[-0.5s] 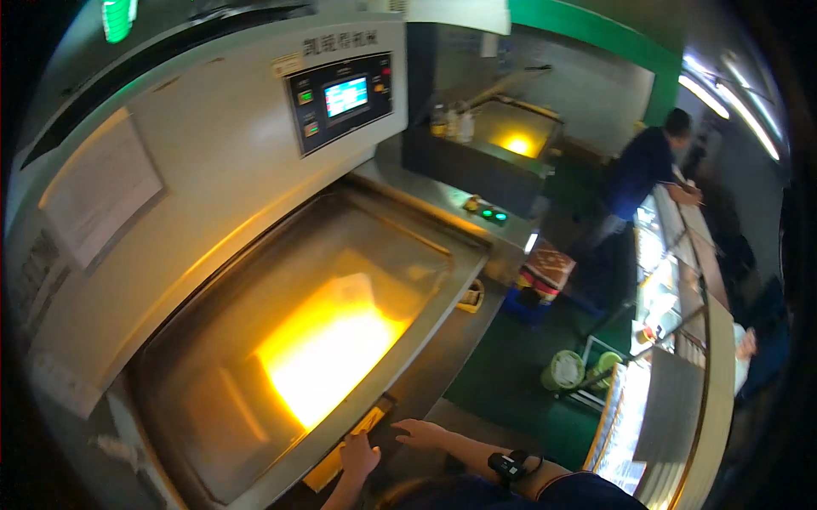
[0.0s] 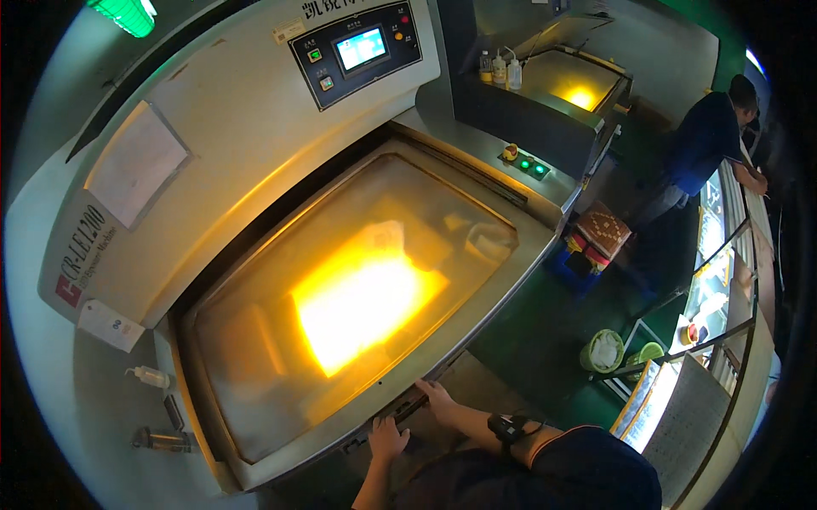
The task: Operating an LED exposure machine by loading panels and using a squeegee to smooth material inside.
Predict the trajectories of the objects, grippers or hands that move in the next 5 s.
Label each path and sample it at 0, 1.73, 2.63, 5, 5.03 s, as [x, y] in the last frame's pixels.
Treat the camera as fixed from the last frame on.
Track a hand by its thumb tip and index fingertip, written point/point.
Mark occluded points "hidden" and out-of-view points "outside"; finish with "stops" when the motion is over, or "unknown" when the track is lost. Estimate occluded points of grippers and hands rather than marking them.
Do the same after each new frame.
exposure machine lid with black handle: [355, 300] [373, 140] [284, 255] [236, 274] [235, 274]
large light grey patterned panel: hidden hidden [372, 324] [340, 297] [340, 297]
left hand: [405, 433]/[389, 422] [195, 265]/[194, 261] [217, 315]/[206, 312] outside outside
right hand: [414, 394]/[415, 392] [677, 488]/[688, 478] [415, 364]/[399, 353] [252, 282]/[228, 276] [250, 290]/[225, 282]

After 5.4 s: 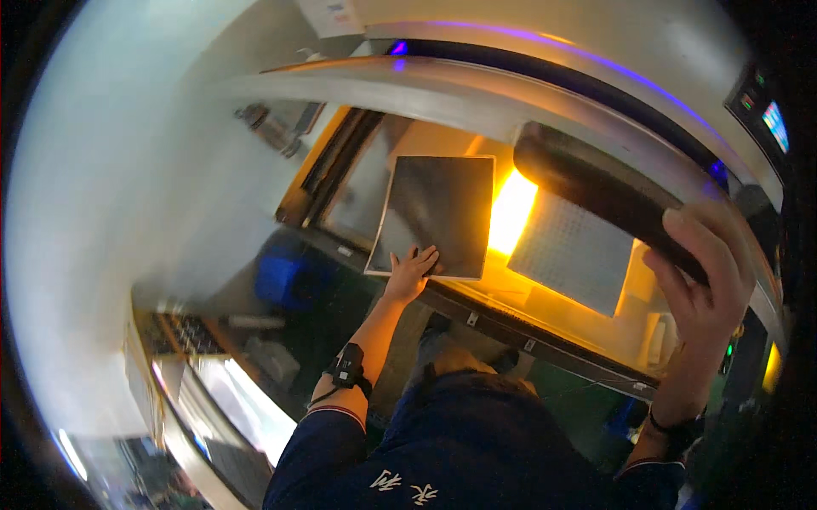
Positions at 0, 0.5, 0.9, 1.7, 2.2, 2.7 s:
exposure machine lid with black handle: [523, 112] [490, 167] [519, 197] [502, 211] [529, 212] [529, 212]
smaller dark grey panel: [437, 217] [458, 189] [473, 168] stops
left hand: [426, 275]/[437, 254] [469, 223]/[476, 212] [433, 370]/[448, 366] [432, 293]/[429, 284] [441, 296]/[438, 286] [403, 358]/[416, 349]
right hand: [649, 255]/[672, 217] [652, 331]/[673, 330] [498, 378]/[515, 378] [501, 385]/[513, 386] [492, 382]/[506, 365] [489, 439]/[514, 422]

